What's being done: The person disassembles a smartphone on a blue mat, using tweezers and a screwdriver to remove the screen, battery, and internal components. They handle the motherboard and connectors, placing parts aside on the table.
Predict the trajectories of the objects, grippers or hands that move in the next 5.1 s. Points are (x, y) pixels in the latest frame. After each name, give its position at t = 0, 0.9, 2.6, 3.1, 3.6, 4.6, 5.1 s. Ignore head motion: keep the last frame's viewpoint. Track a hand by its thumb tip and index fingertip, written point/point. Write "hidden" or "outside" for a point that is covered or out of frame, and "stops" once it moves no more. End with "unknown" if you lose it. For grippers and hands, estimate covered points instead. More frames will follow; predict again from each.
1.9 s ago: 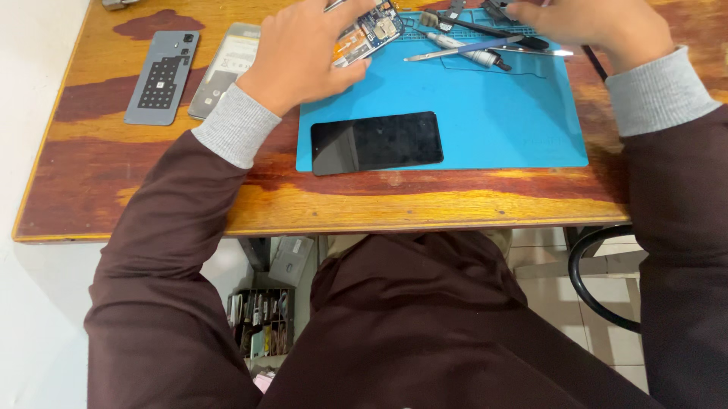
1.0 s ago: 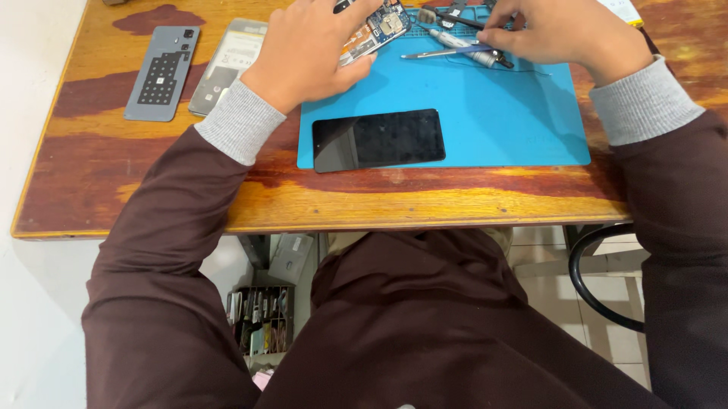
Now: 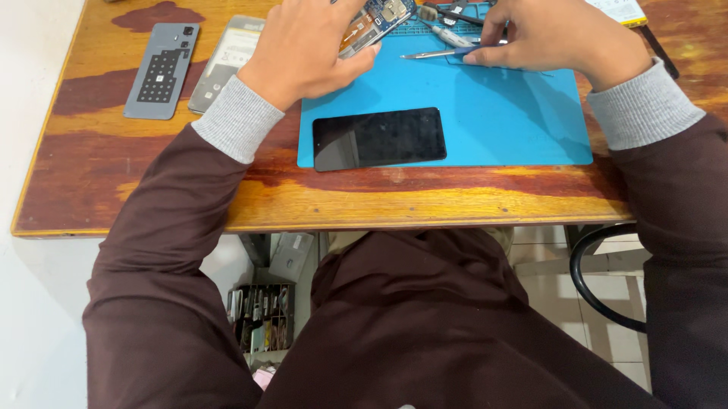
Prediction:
opened phone body with exposed motherboard: (364, 28) (363, 33) (340, 44) (362, 53) (364, 72) (360, 75) (360, 76)
small black cleaning brush: (460, 17) (460, 17) (468, 24) (479, 22) (454, 17) (433, 51) (425, 63)
left hand: (365, 50)/outside (368, 58)/(346, 3) outside/(372, 8) (368, 74)/(368, 27) (371, 105)/(381, 37) (371, 106)/(373, 45) (370, 107)/(374, 46)
right hand: (470, 62)/(486, 44) (483, 66)/(481, 36) (491, 28)/(504, 25) (502, 26)/(511, 20) (495, 8)/(499, 19) (459, 56)/(464, 52) (452, 66)/(457, 65)

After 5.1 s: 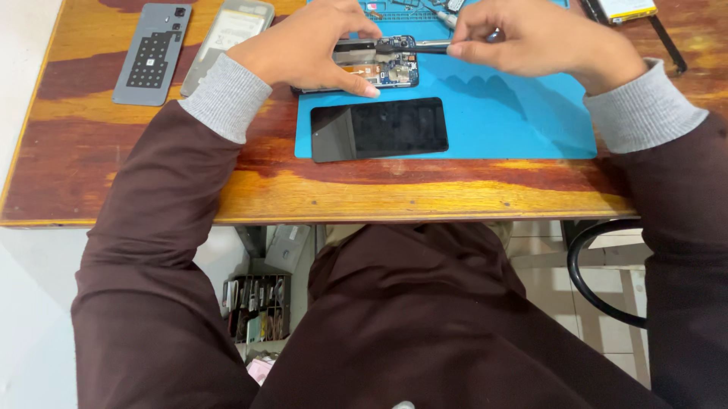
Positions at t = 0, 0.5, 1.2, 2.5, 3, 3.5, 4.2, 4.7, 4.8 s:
small black cleaning brush: (430, 49) (432, 44) (429, 55) (441, 61) (428, 46) (443, 71) (437, 65) stops
right hand: (455, 55)/(460, 54) (456, 48)/(462, 48) (456, 60)/(457, 60) (472, 64)/(475, 67) (453, 49)/(458, 46) (474, 71)/(482, 73) (469, 61)/(481, 68) (458, 67)/(467, 76) (466, 65)/(480, 72)

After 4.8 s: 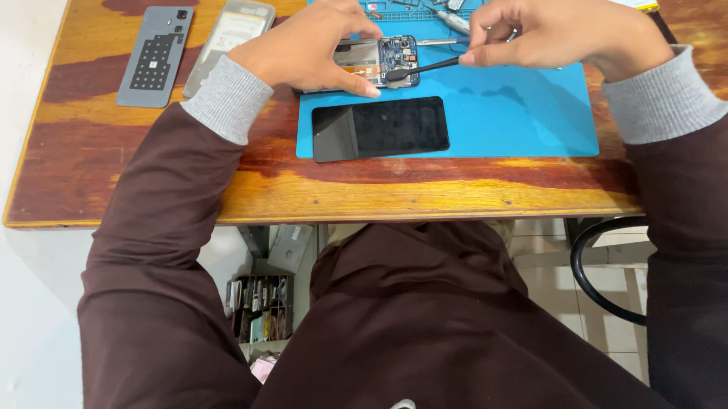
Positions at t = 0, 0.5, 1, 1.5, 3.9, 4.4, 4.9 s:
small black cleaning brush: (438, 65) (437, 63) (431, 55) (430, 27) (475, 16) (461, 31) (447, 47)
left hand: (370, 96)/(374, 31) (369, 98)/(375, 33) (369, 98)/(375, 33) (368, 99)/(373, 33) (363, 103)/(381, 52) (364, 103)/(378, 57) (362, 102)/(379, 48)
right hand: (467, 64)/(481, 71) (464, 66)/(475, 68) (456, 61)/(468, 60) (452, 33)/(460, 27) (492, 21)/(503, 17) unknown

